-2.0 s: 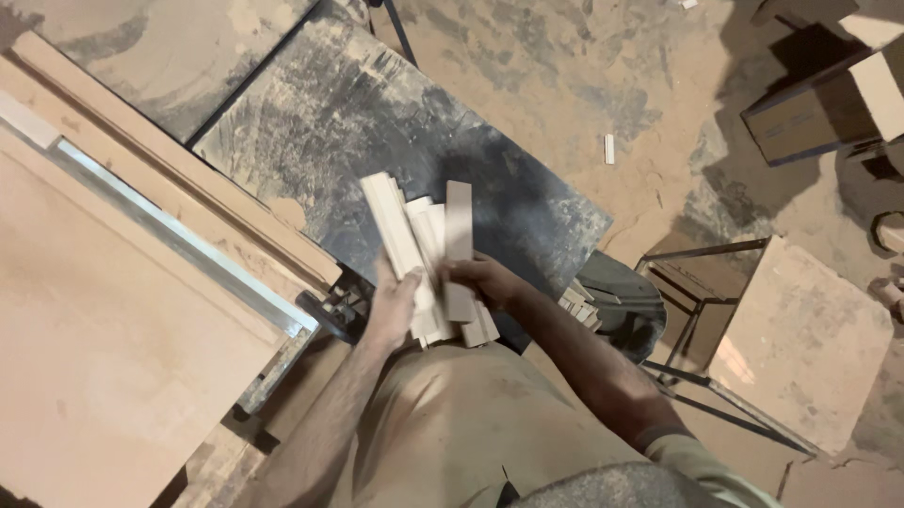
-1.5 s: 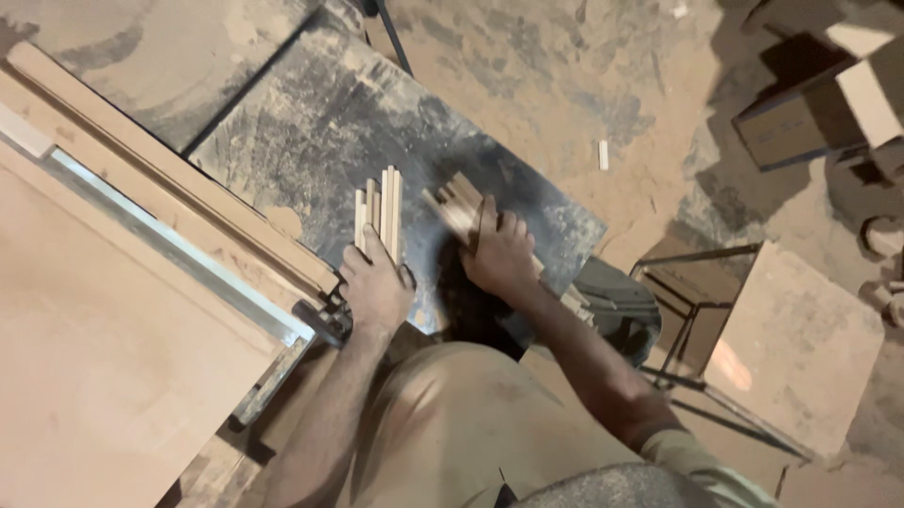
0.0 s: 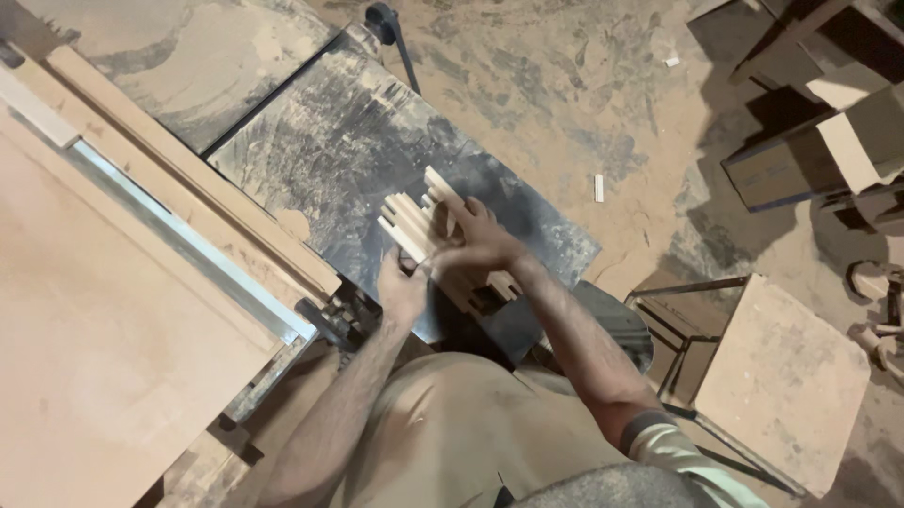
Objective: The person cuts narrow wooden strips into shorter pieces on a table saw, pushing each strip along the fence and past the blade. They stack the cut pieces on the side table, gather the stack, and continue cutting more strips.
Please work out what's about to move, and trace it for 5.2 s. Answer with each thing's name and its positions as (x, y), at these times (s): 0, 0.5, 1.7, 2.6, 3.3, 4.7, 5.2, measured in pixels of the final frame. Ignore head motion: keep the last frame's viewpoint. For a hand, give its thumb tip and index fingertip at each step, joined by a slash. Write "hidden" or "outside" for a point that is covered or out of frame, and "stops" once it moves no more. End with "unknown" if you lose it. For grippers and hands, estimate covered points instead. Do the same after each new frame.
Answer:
bundle of wooden strips: (446, 243) (443, 237) (461, 242) (467, 244) (438, 233) (460, 240) (459, 246)
narrow wooden strip: (410, 248) (360, 292) (211, 255) outside (25, 131) (25, 131) hidden
narrow wooden strip: hidden hidden hidden hidden (405, 258) (210, 248) (109, 159)
left hand: (429, 263)/(407, 241) (351, 302)/(347, 288) (250, 264)/(228, 249) (98, 123)/(83, 115) (414, 256)/(408, 256) (237, 251)/(212, 234) (116, 148)/(101, 140)
right hand: (440, 269)/(444, 197) (437, 277)/(450, 200) (453, 278)/(465, 207) (453, 282)/(476, 211) (438, 272)/(450, 196) (465, 271)/(477, 201) (461, 281)/(483, 210)

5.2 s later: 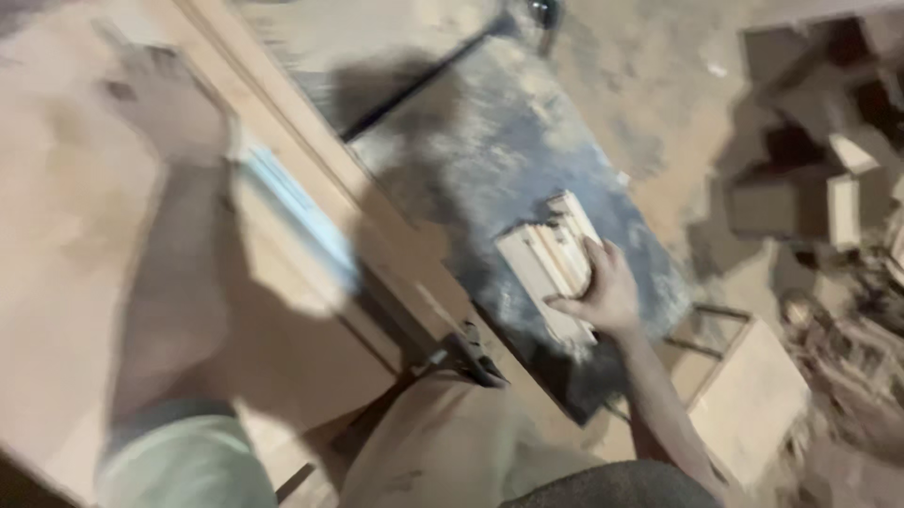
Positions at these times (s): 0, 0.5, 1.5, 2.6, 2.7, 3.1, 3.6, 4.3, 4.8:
bundle of wooden strips: (554, 268) (552, 248) (604, 250) (546, 256) (548, 257) (551, 248) (545, 219) (525, 214) (527, 219)
narrow wooden strip: (191, 92) (207, 101) (207, 101) (207, 101) (207, 101) hidden hidden hidden hidden
narrow wooden strip: hidden (516, 277) (485, 270) (320, 229) (298, 207) (186, 76) (153, 44) stops
narrow wooden strip: hidden hidden hidden hidden hidden hidden hidden (494, 241) (354, 292)
left hand: (189, 71)/(168, 55) (482, 238)/(464, 216) (473, 274)/(449, 236) (317, 229)/(290, 200) (296, 211)/(270, 181) (173, 46)/(147, 18) (513, 225)/(495, 226) (500, 231)/(489, 220) (340, 297)/(334, 272)
right hand: (550, 304)/(587, 238) (547, 283)/(585, 224) (565, 288)/(611, 236) (542, 296)/(567, 235) (545, 298)/(569, 238) (541, 293)/(572, 236) (522, 253)/(563, 198) (512, 256)/(543, 188) (511, 257)/(544, 198)

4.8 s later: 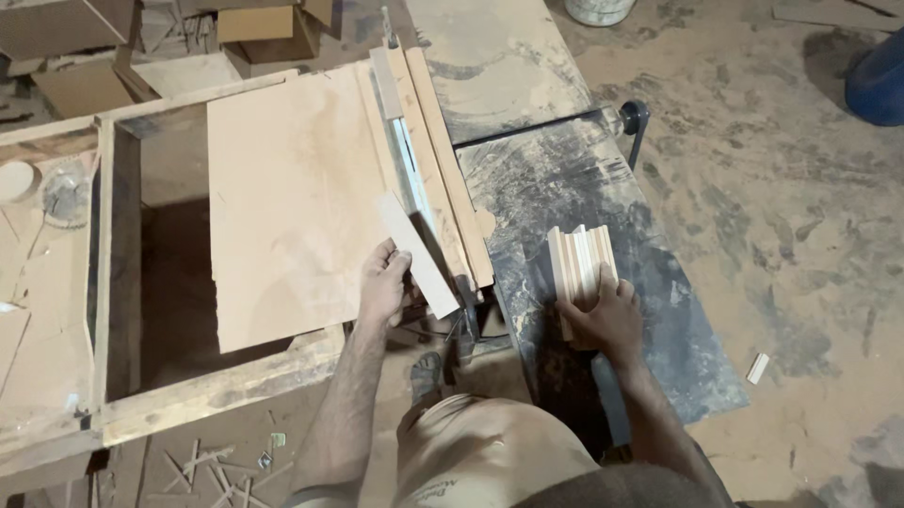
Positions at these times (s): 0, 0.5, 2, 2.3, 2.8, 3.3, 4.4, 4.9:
bundle of wooden strips: (585, 277) (586, 278) (611, 301) (609, 283) (596, 262) (583, 267) (589, 289) (597, 299)
narrow wooden strip: (418, 255) (428, 257) (394, 97) (384, 86) stops
narrow wooden strip: hidden hidden hidden hidden (563, 257) (504, 236) (425, 236) (401, 149)
left hand: (407, 252)/(412, 239) (420, 242)/(413, 230) (404, 92)/(399, 80) (456, 127)/(451, 108) (601, 293)/(599, 282) (502, 247)/(506, 242) (433, 249)/(423, 227) (408, 158)/(402, 141)
right hand: (560, 305)/(607, 266) (563, 310)/(610, 269) (608, 320)/(641, 280) (595, 316)/(638, 277) (578, 293)/(615, 255) (557, 298)/(600, 255) (568, 322)/(608, 281) (575, 338)/(620, 300)

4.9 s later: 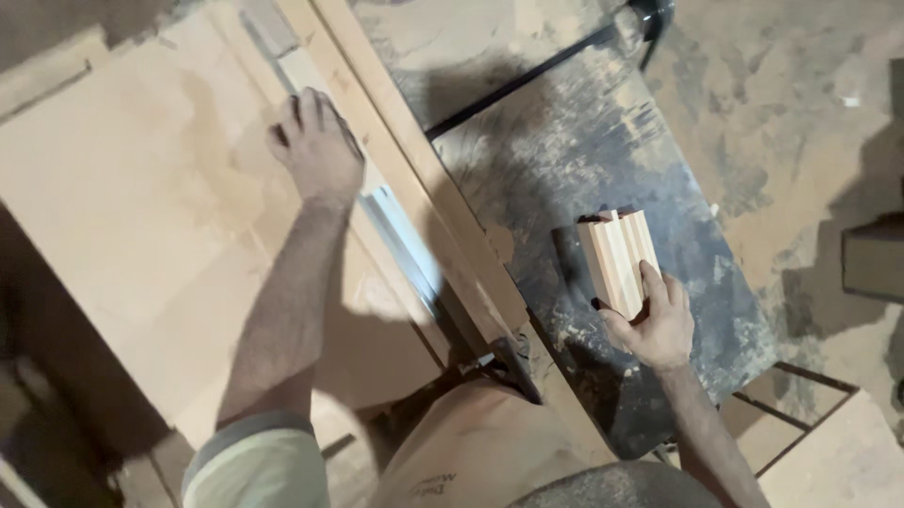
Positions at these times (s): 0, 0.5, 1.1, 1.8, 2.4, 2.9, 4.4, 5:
bundle of wooden strips: (620, 265) (605, 252) (594, 239) (596, 240) (611, 256) (601, 253) (589, 234) (608, 249)
narrow wooden strip: (333, 121) (291, 62) (291, 62) (291, 62) (291, 62) hidden hidden hidden
narrow wooden strip: hidden hidden (545, 257) (430, 292) (384, 204) hidden (271, 64) (271, 64)
narrow wooden strip: hidden hidden hidden hidden hidden hidden (380, 295) (407, 265)
left hand: (342, 121)/(322, 95) (496, 173)/(489, 162) (500, 234)/(497, 226) (412, 267)/(396, 246) (367, 194)/(350, 180) (354, 28)/(336, 32) (391, 272)/(383, 273) (409, 249)/(392, 225)
right hand: (603, 313)/(646, 264) (586, 302)/(633, 251) (578, 276)/(617, 226) (581, 275)/(621, 224) (594, 295)/(632, 246) (584, 286)/(627, 241) (572, 271)/(609, 222) (592, 293)/(634, 241)

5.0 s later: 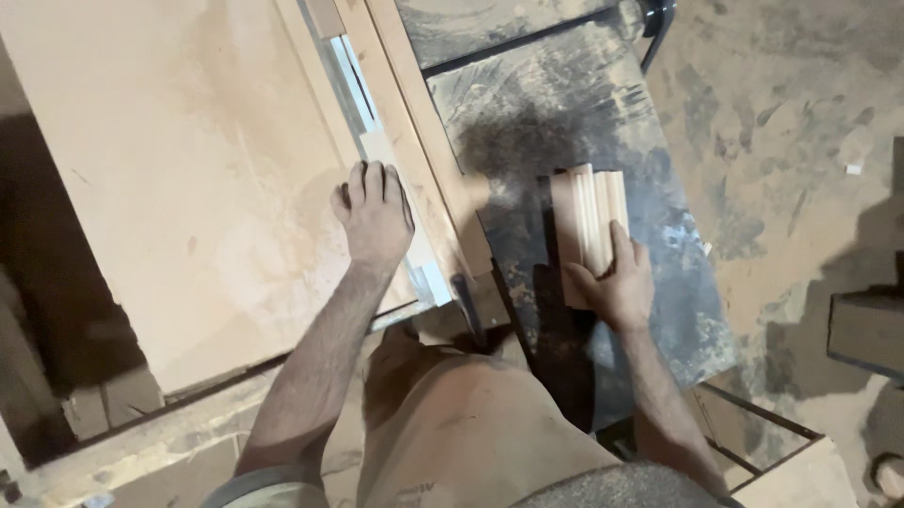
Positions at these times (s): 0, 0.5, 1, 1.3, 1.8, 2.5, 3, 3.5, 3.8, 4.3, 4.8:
bundle of wooden strips: (592, 229) (598, 245) (581, 229) (583, 221) (578, 227) (571, 210) (577, 214) (575, 212) (574, 210) (577, 222) (576, 241)
narrow wooden strip: (397, 198) (327, 20) (332, 5) (332, 5) (332, 5) (332, 5) (332, 5) (332, 5) (332, 5) (332, 5) hidden
narrow wooden strip: hidden hidden hidden (573, 214) (466, 207) (421, 254) (419, 247) (400, 242) (417, 237) (403, 200) (326, 29)
left hand: (402, 193)/(391, 166) (346, 40)/(337, 18) (471, 116)/(473, 89) (575, 236)/(553, 218) (433, 193)/(429, 184) (369, 233)/(376, 217) (417, 244)/(404, 224) (410, 244)/(386, 215) (402, 235)/(388, 211) (393, 211)/(380, 179) (337, 58)/(313, 17)
right hand: (570, 270)/(618, 224) (572, 285)/(627, 242) (557, 267)/(610, 233) (551, 268)/(600, 221) (542, 281)/(582, 244) (550, 260)/(577, 234) (559, 256)/(584, 234) (554, 257)/(583, 235) (553, 260)/(581, 237) (558, 276)/(586, 251) (560, 289)/(587, 267)

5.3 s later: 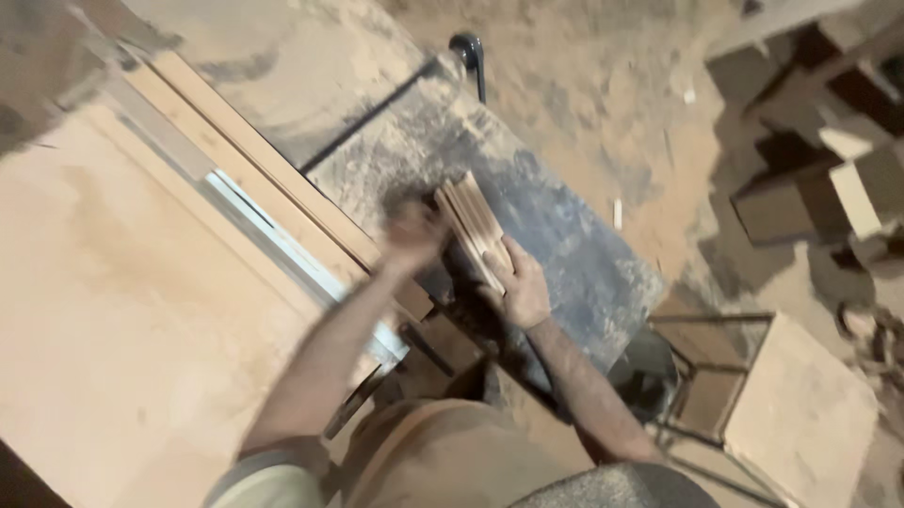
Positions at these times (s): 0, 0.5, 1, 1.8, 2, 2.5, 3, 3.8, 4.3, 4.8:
narrow wooden strip: hidden (389, 201) (331, 305) (336, 296) (293, 263) (154, 131) hidden hidden hidden hidden
narrow wooden strip: hidden hidden hidden hidden hidden hidden (458, 232) (331, 294) (323, 294) (219, 199)
left hand: (446, 219)/(415, 203) (380, 213)/(374, 192) (324, 308)/(324, 284) (363, 328)/(312, 284) (330, 294)/(277, 251) (187, 149)/(151, 119) (473, 231)/(452, 229) (330, 297)/(302, 275) (355, 321)/(306, 278) (240, 218)/(191, 176)
right hand: (483, 290)/(488, 254) (470, 270)/(477, 234) (466, 272)/(469, 240) (489, 287)/(489, 260) (498, 293)/(496, 267) (501, 295)/(503, 265) (478, 307)/(484, 255) (477, 275)/(474, 249) (490, 289)/(488, 262) (502, 297)/(500, 270)

